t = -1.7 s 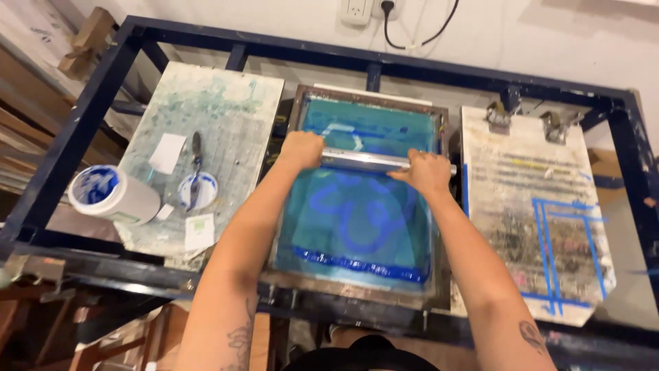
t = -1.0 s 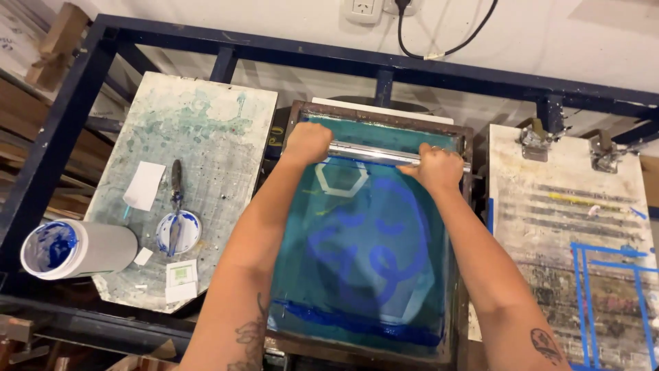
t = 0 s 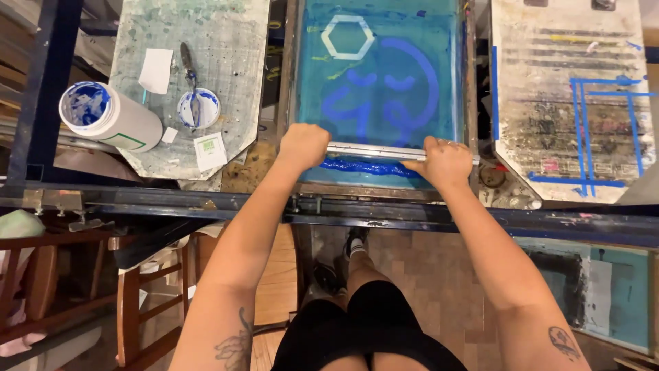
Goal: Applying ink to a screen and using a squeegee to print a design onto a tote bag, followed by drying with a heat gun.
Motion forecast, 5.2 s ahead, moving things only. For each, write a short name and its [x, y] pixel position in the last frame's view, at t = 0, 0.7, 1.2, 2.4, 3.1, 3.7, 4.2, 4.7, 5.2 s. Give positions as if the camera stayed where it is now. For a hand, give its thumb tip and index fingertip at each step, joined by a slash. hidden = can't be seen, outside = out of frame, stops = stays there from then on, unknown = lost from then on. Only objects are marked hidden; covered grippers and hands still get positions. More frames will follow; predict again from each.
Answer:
metal squeegee: [383, 154] [373, 104] [476, 95] [652, 101] outside outside [545, 163] [658, 174] [618, 210]
framed teal printing screen: [379, 82] [379, 82] [380, 95] [488, 111] [631, 143] [654, 139] stops
left hand: [315, 148]/[315, 149] [323, 146]/[294, 98] [290, 145]/[276, 161] [371, 165]/[369, 182] [529, 194]/[510, 214] [632, 232]/[594, 204] [540, 214]/[537, 216] outside/[649, 272] [519, 204]/[503, 200]
right hand: [403, 163]/[430, 154] [418, 139]/[439, 124] [474, 113]/[478, 131] [652, 140]/[628, 153] outside outside [617, 240]/[621, 231] outside outside

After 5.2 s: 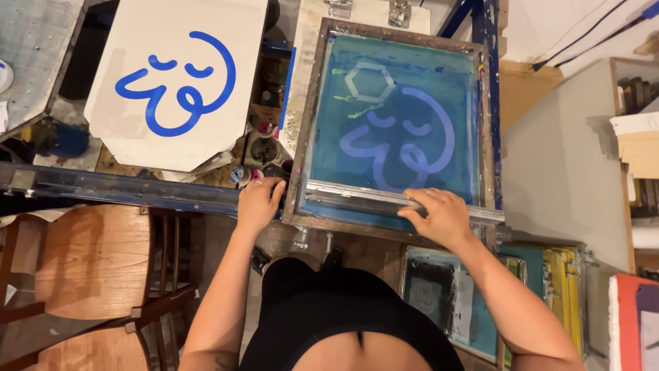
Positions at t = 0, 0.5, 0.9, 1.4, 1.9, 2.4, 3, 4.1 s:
metal squeegee: [404, 203] [409, 128] [411, 66] [422, 49] [412, 210] [406, 231] [414, 215] [414, 215]
framed teal printing screen: [399, 132] [399, 132] [399, 132] [399, 132] [399, 132] [399, 132] [406, 130] [380, 101]
left hand: [284, 185]/[282, 183] [284, 187]/[280, 190] [284, 187]/[280, 190] [282, 184]/[278, 187] [299, 173]/[296, 172] [305, 173]/[298, 172] [310, 167]/[303, 169] [99, 185]/[127, 192]
right hand: [401, 212]/[408, 194] [410, 132]/[414, 114] [414, 68]/[420, 50] [426, 55]/[435, 36] [412, 211]/[418, 202] [414, 241]/[408, 233] [512, 179]/[502, 196] [373, 70]/[372, 35]

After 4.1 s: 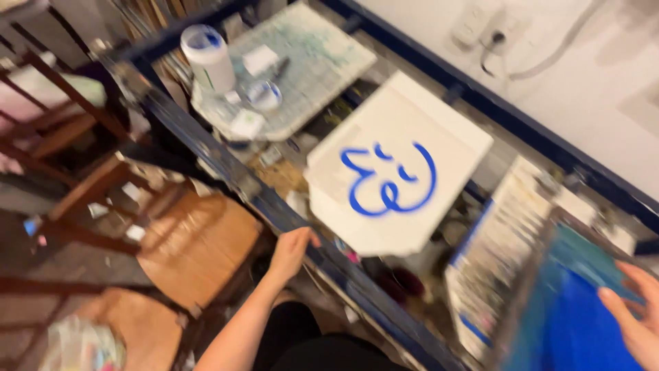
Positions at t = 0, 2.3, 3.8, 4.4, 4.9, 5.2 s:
blue heat gun: hidden outside [422, 97] [389, 106] [400, 99] [400, 99]
left hand: [306, 230]/[316, 246] [210, 104]/[207, 104] [275, 175]/[266, 173] [275, 171]/[266, 171] stops
right hand: [604, 294]/[619, 265] outside [383, 123]/[408, 93] [354, 135]/[381, 100] [368, 126]/[404, 92] [366, 129]/[396, 94]

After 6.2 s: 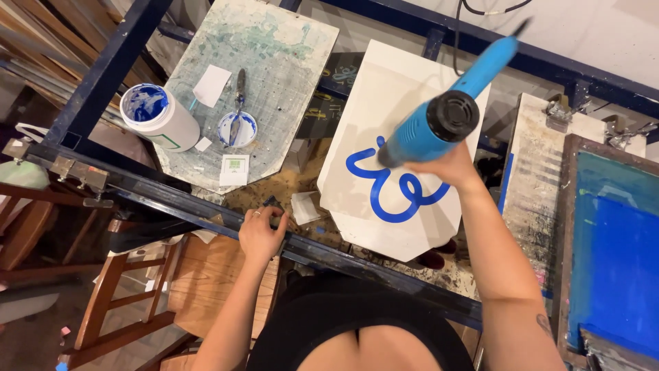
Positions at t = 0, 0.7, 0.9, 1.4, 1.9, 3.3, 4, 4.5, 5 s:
blue heat gun: [437, 124] [436, 139] [439, 144] [439, 158] [468, 164] [489, 144] [526, 142] [534, 143] [537, 120]
left hand: [286, 217]/[279, 218] [286, 216]/[279, 220] [286, 216]/[279, 222] [285, 216]/[279, 223] [298, 217]/[284, 221] stops
right hand: [395, 168]/[415, 119] [399, 181]/[415, 135] [405, 186]/[423, 137] [395, 192]/[427, 144] [426, 209]/[454, 155] [450, 194]/[479, 138] [489, 186]/[530, 130] [497, 185]/[531, 131] [498, 160]/[535, 107]

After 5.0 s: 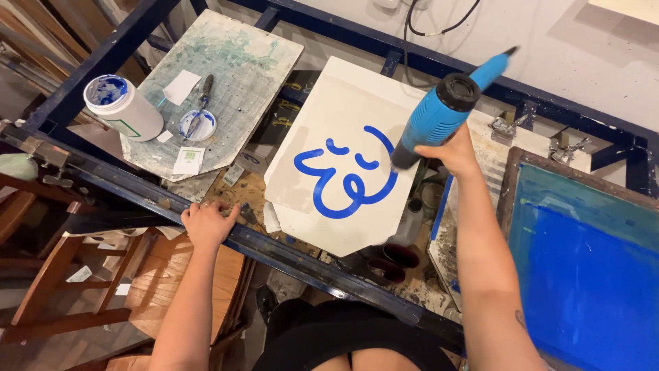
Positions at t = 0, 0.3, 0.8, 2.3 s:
blue heat gun: [441, 111] [420, 87] [413, 81] [360, 112]
right hand: [409, 149]/[440, 100] [397, 127]/[433, 79] [383, 117]/[416, 71] [332, 153]/[351, 112]

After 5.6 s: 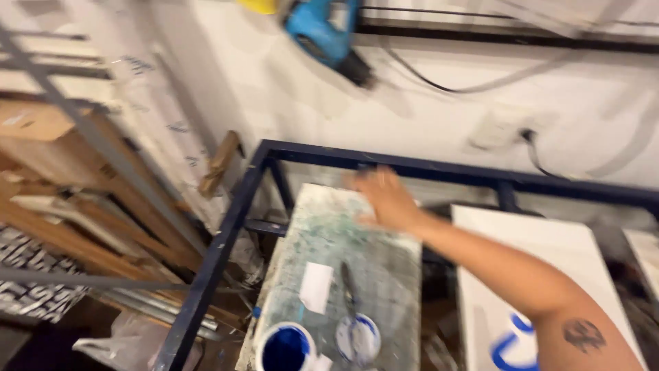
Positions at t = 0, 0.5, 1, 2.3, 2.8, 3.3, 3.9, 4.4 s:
framed teal printing screen: outside outside outside outside outside outside outside [567, 267]
right hand: [356, 214]/[353, 175] outside outside outside outside outside outside outside

